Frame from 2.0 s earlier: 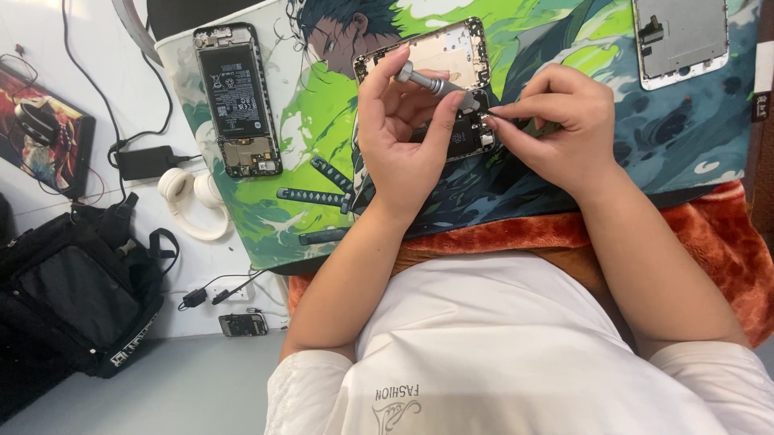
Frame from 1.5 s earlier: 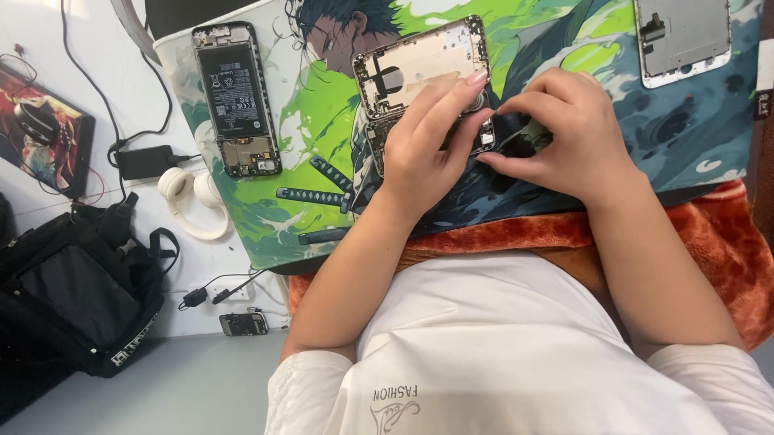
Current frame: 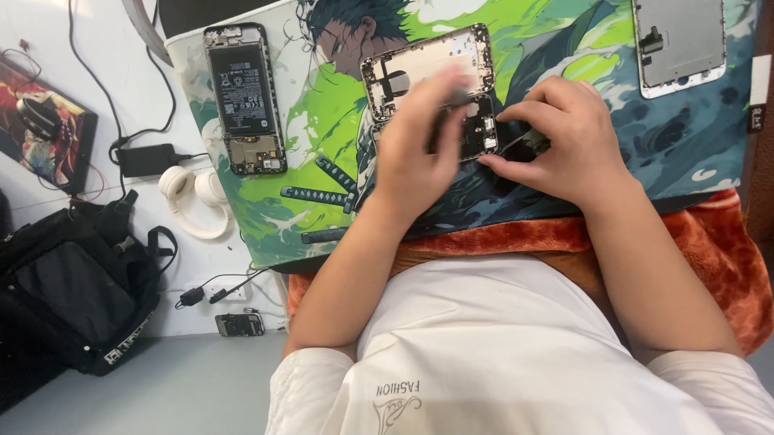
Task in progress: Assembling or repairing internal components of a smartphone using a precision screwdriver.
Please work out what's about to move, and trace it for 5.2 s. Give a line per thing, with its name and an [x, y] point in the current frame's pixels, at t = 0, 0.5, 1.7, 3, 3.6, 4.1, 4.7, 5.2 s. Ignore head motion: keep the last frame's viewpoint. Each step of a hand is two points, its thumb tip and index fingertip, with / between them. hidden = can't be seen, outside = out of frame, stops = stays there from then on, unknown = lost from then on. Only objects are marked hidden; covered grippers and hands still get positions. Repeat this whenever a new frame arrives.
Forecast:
silver precision screwdriver: [461, 99] [397, 103] hidden [400, 107] [421, 123] [414, 98] [432, 103] [434, 103]
left hand: [464, 111]/[456, 76] [413, 116]/[380, 81] [398, 141]/[413, 102] [409, 114]/[390, 84] [432, 129]/[399, 97] [427, 110]/[400, 79] [441, 111]/[430, 82] [438, 110]/[434, 83]
right hand: [481, 155]/[501, 118] [478, 141]/[499, 117] [478, 141]/[501, 117] [470, 132]/[472, 120] [478, 126]/[477, 128] [497, 118]/[500, 116] [487, 124]/[493, 123] [487, 124]/[493, 123]

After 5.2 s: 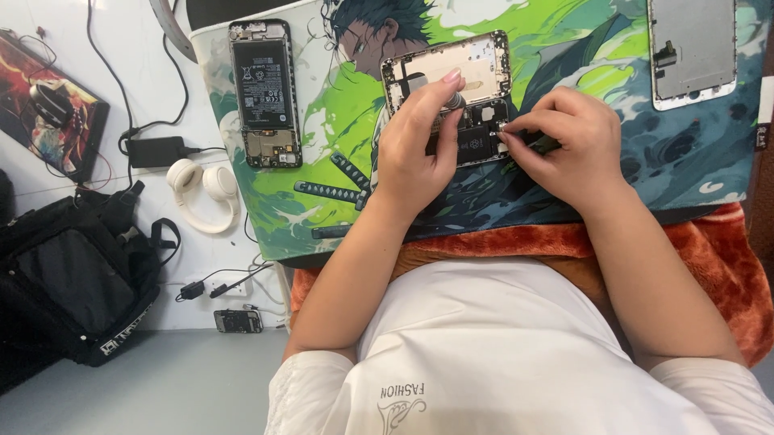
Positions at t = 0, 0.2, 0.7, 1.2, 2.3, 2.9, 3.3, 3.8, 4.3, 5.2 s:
silver precision screwdriver: [453, 103] [453, 102] hidden hidden [457, 104] [457, 101] [462, 106] [468, 111] [472, 119] hidden
left hand: [456, 110]/[455, 82] [456, 111]/[455, 84] [458, 139]/[484, 101] [465, 112]/[471, 85] [458, 111]/[460, 86] [459, 110]/[462, 82] [460, 116]/[477, 85] [479, 120]/[461, 78] [483, 127]/[459, 91] [471, 141]/[506, 113]

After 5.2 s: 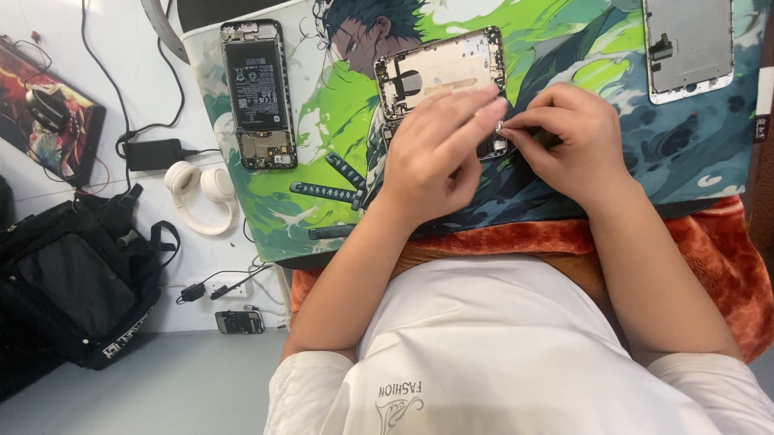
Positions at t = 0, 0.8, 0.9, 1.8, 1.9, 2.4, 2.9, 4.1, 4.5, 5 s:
silver precision screwdriver: hidden [472, 109] [456, 106] [458, 107] [461, 106] [460, 108] [460, 109] [462, 117] [478, 123] [482, 121]
left hand: [465, 138]/[499, 109] [472, 121]/[478, 93] [462, 118]/[453, 88] [463, 120]/[453, 89] [466, 120]/[459, 87] [464, 138]/[488, 104] [471, 116]/[460, 83] [472, 125]/[451, 91] [487, 131]/[483, 100] [486, 129]/[487, 98]
right hand: [502, 124]/[508, 125] [501, 124]/[506, 123] [501, 123]/[505, 121] [493, 124]/[498, 121] [494, 124]/[496, 122] [501, 119]/[496, 127] [502, 118]/[499, 126] [508, 118]/[509, 119] [530, 103]/[525, 108] [508, 135]/[514, 142]

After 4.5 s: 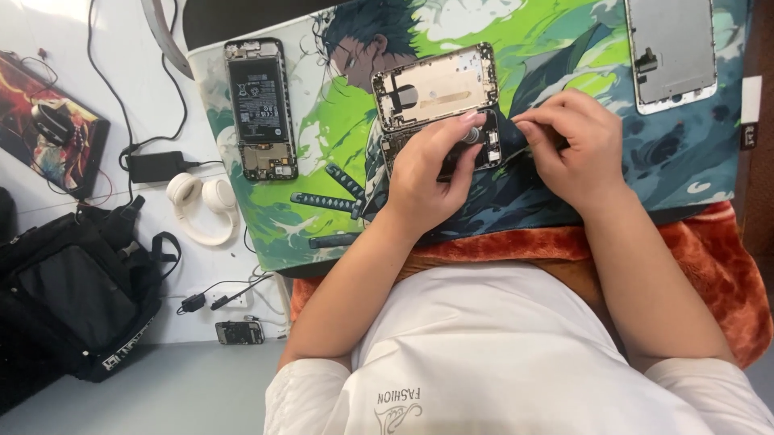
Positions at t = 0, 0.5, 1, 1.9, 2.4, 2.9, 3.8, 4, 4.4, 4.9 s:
left hand: [481, 142]/[476, 113] [480, 140]/[480, 110] [479, 142]/[485, 114] [479, 141]/[486, 112] [477, 144]/[489, 114] [474, 171]/[514, 136] [470, 156]/[501, 130] [484, 144]/[497, 113] [480, 140]/[475, 105] [483, 140]/[481, 107]
right hand: [523, 114]/[518, 119] [502, 145]/[508, 152] [500, 148]/[507, 151] [501, 146]/[506, 153] [501, 147]/[507, 154] [502, 148]/[506, 152] [493, 155]/[505, 152] [501, 146]/[506, 153] stops

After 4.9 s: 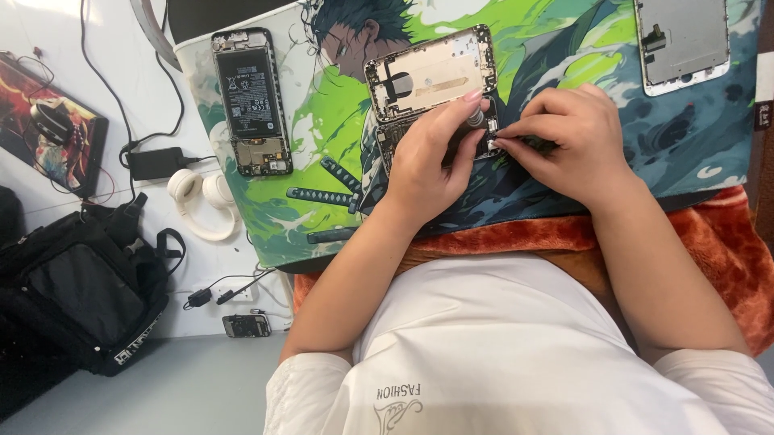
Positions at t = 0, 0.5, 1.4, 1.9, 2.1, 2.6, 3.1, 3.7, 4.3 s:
left hand: [482, 128]/[478, 93] [485, 135]/[468, 96] [484, 144]/[478, 109] [468, 171]/[502, 145] [461, 169]/[500, 147] [466, 175]/[509, 144] [480, 139]/[485, 117] [478, 135]/[470, 101] [486, 138]/[485, 107]
right hand: [500, 130]/[507, 135] [500, 129]/[503, 137] [503, 137]/[511, 134] [500, 146]/[513, 148] [498, 148]/[512, 147] [503, 141]/[517, 148] [500, 150]/[512, 147] [502, 136]/[509, 143] [502, 136]/[510, 144]

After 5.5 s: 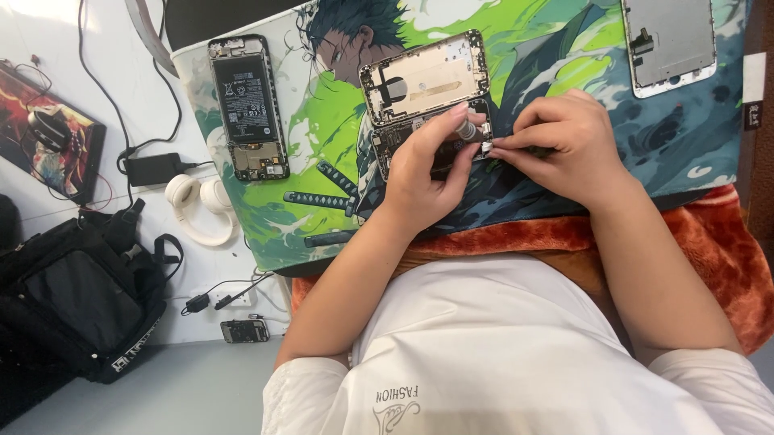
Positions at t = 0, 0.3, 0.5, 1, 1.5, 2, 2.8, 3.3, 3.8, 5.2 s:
silver precision screwdriver: [468, 130] [474, 131] [471, 133] [467, 138] [460, 138] [467, 142] hidden hidden [488, 157] [470, 128]
left hand: [476, 143]/[465, 104] [483, 143]/[476, 107] [480, 144]/[470, 108] [480, 145]/[459, 115] [473, 145]/[457, 114] [482, 151]/[472, 118] [485, 159]/[500, 135] [466, 179]/[501, 166] [459, 182]/[507, 160] [475, 142]/[463, 115]

